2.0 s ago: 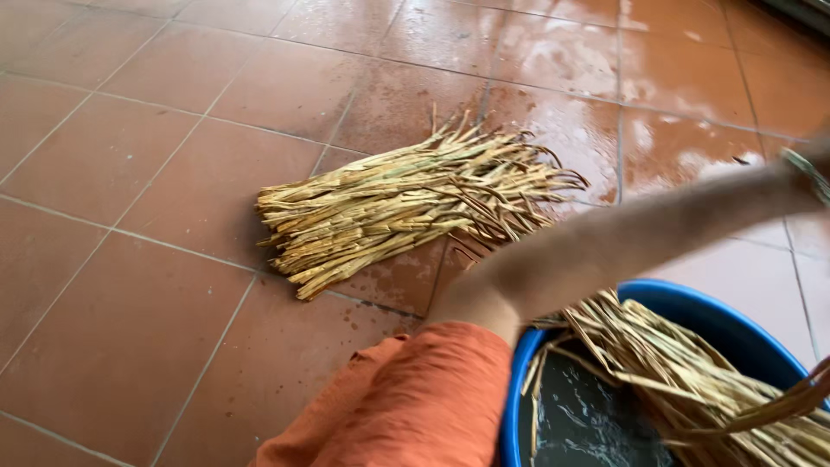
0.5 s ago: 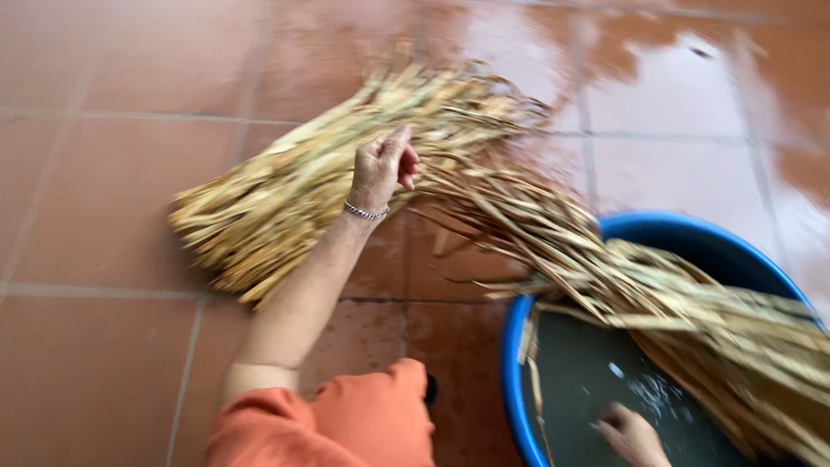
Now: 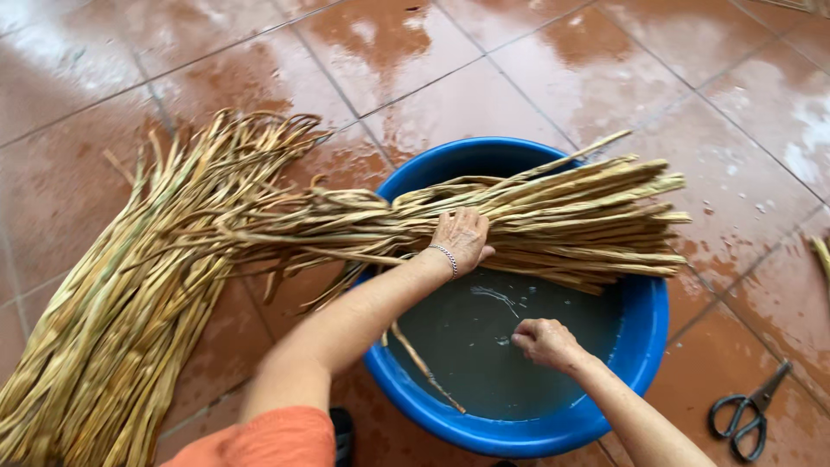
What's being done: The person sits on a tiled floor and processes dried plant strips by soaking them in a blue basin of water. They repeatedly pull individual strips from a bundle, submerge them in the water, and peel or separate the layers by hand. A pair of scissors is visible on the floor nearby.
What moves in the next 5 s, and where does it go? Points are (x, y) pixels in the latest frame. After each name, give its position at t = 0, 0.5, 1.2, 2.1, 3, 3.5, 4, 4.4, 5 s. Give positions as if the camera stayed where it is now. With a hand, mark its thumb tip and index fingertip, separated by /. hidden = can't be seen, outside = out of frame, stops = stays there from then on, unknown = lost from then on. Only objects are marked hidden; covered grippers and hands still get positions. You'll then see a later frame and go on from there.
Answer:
small bunch of dried plant strips: hidden (491, 330) (458, 369) (430, 362) (434, 311) (420, 341) (426, 329) (414, 360) (410, 365)
left hand: (490, 252)/(479, 228) (469, 338)/(471, 333) (537, 334)/(529, 348) (515, 323)/(514, 310) (485, 308)/(490, 305) (496, 311)/(497, 295) (512, 316)/(515, 308) (510, 319)/(505, 332) (516, 329)/(516, 329)
right hand: (515, 337)/(518, 337) (561, 304)/(559, 299) (543, 308)/(549, 302) (555, 324)/(552, 289) (542, 329)/(538, 329) (534, 327)/(531, 323) (539, 328)/(534, 337) (536, 320)/(535, 319) (535, 322)/(534, 322)

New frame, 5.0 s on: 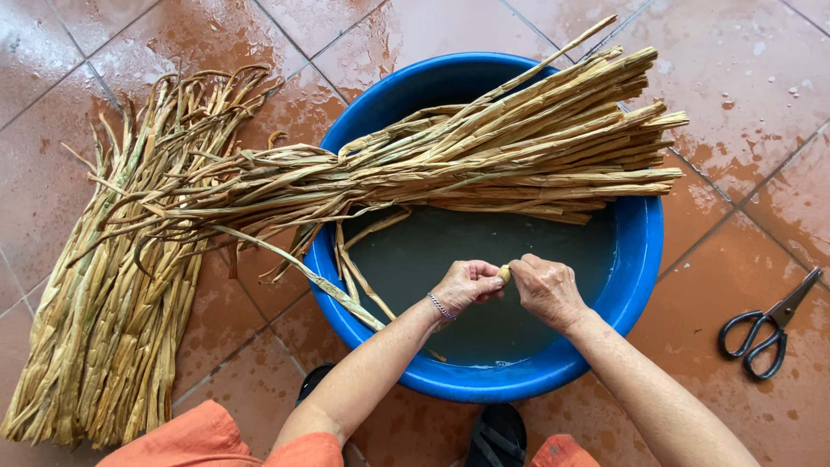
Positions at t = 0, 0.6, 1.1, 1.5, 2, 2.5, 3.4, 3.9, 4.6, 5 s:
small bunch of dried plant strips: (389, 330) (394, 330) (414, 337) (416, 338) (450, 352) (499, 317) (442, 342) (486, 357) (469, 353) (461, 348)
left hand: (502, 280)/(504, 279) (504, 258)/(509, 264) (521, 275)/(525, 263) (519, 331)/(512, 328) (493, 197)/(492, 191) (482, 306)/(485, 306) (541, 298)/(534, 302) (476, 337)/(471, 335) (507, 264)/(504, 261) (476, 300)/(476, 295)
right hand: (518, 272)/(517, 273) (539, 251)/(548, 238) (523, 251)/(520, 264) (570, 253)/(563, 253) (547, 260)/(547, 268) (572, 241)/(565, 237) (568, 246)/(562, 250) (575, 235)/(571, 250) (548, 245)/(551, 250) (544, 246)/(537, 242)

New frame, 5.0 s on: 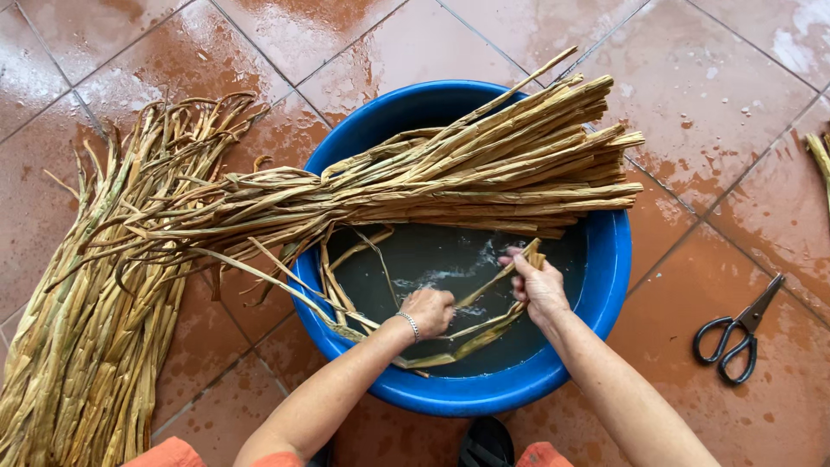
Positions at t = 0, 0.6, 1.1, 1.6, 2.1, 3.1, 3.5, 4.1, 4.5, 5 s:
small bunch of dried plant strips: (444, 358) (412, 352) (455, 336) (447, 308) (462, 337) (452, 333) (501, 295) (472, 349) (475, 366) (477, 375)
left hand: (455, 310)/(456, 306) (508, 293)/(507, 297) (438, 344)/(431, 341) (400, 324)/(395, 322) (508, 273)/(503, 267) (529, 311)/(518, 316) (443, 322)/(437, 324) (476, 332)/(471, 314) (484, 283)/(488, 260) (531, 280)/(526, 283)
right hand: (518, 257)/(511, 254) (515, 261)/(512, 261) (549, 244)/(550, 245) (533, 230)/(545, 240) (543, 260)/(549, 263) (602, 227)/(588, 236) (693, 223)/(675, 228) (548, 238)/(551, 244) (529, 278)/(535, 285) (541, 266)/(530, 269)

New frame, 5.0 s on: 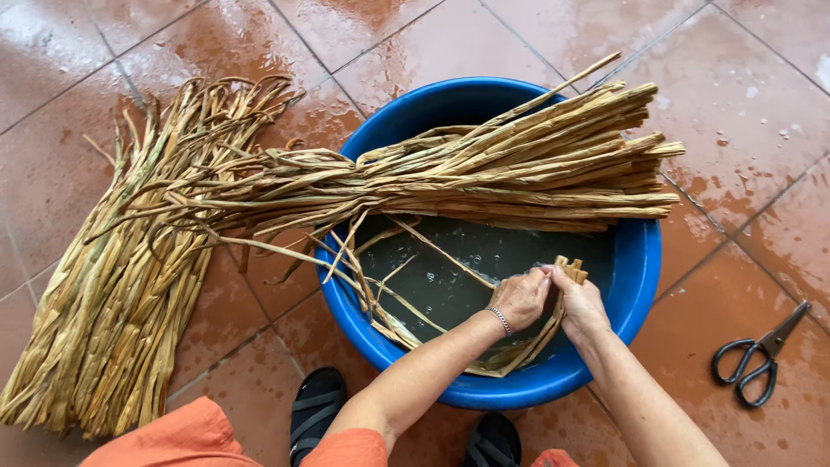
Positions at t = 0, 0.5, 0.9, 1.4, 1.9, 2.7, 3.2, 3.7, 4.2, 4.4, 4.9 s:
small bunch of dried plant strips: (486, 370) (479, 310) (546, 288) (567, 288) (482, 323) (474, 348) (472, 360) (481, 332) (535, 293) (535, 280) (543, 295)
left hand: (547, 280)/(542, 282) (526, 303)/(519, 305) (504, 313)/(496, 315) (414, 283)/(412, 280) (459, 336)/(449, 313) (513, 268)/(506, 264) (525, 262)/(522, 276) (549, 282)/(535, 278) (471, 296)/(462, 298) (431, 285)/(426, 285) (461, 304)/(479, 249)
right hand: (557, 267)/(546, 269) (642, 230)/(631, 236) (767, 251)/(752, 252) (780, 253)/(763, 251) (562, 234)/(572, 242) (543, 259)/(547, 264) (533, 259)/(529, 261) (595, 227)/(584, 231) (742, 248)/(734, 249) (754, 254)/(744, 255) (717, 212)/(707, 217)

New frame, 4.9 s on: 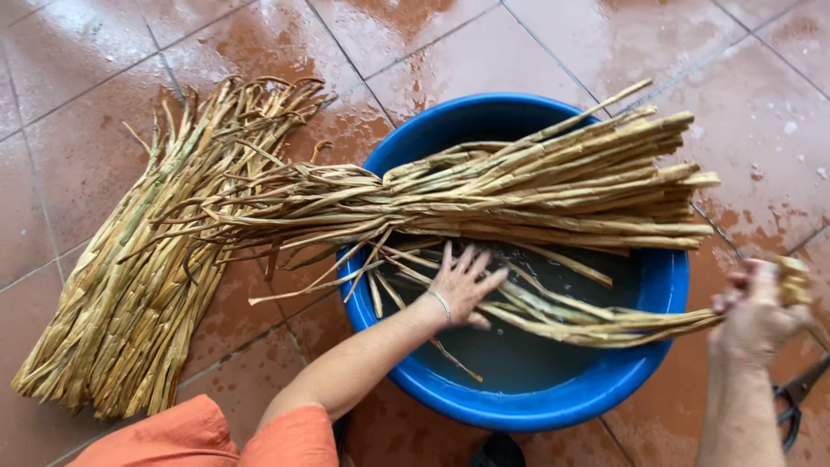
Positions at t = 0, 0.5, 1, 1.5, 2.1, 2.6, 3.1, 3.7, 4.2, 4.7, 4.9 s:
small bunch of dried plant strips: (571, 327) (521, 338) (512, 344) (506, 352) (469, 374) (488, 368) (485, 384) (486, 389) (491, 395) (480, 364) (484, 365)
left hand: (484, 327)/(507, 273) (399, 235)/(406, 168) (435, 205)/(439, 205) (424, 195)/(423, 199) (485, 230)/(501, 209) (471, 257)/(480, 249) (464, 303)/(460, 270) (472, 305)/(468, 305) (529, 289)/(530, 303) (547, 280)/(543, 277) (507, 311)/(508, 306)
right hand: (769, 263)/(757, 267) (550, 257)/(542, 249) (561, 277)/(554, 263) (544, 265)/(533, 247) (518, 283)/(526, 292) (560, 263)/(573, 263) (553, 304)/(554, 307) (548, 289)/(539, 286) (530, 282)/(518, 278) (584, 230)/(577, 233) (621, 264)/(616, 267)

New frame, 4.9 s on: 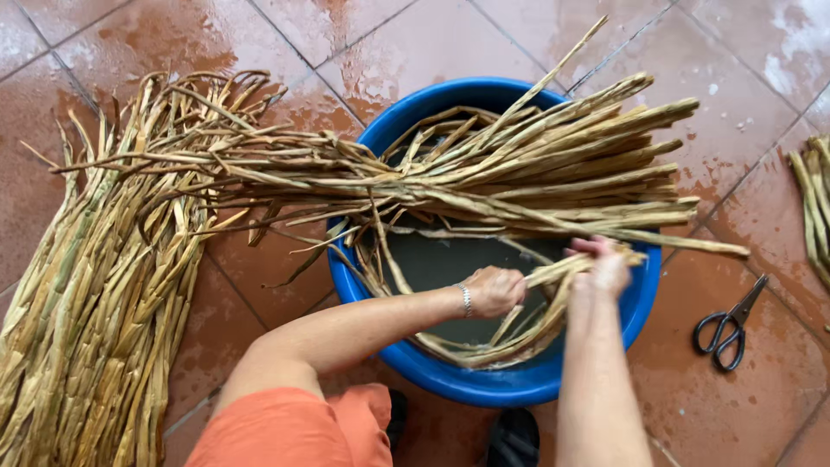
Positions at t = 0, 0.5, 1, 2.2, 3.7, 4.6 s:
small bunch of dried plant strips: (499, 350) (555, 317) (463, 337) (525, 342) (469, 339) (469, 365)
left hand: (517, 295)/(516, 291) (436, 286)/(431, 289) (463, 284)/(454, 283) (558, 313)/(547, 310) (474, 279)/(479, 278) (526, 292)/(524, 292)
right hand: (603, 235)/(600, 238) (765, 304)/(756, 300) (564, 279)/(555, 286) (673, 310)/(665, 315) (561, 266)/(562, 268) (538, 265)/(536, 270)

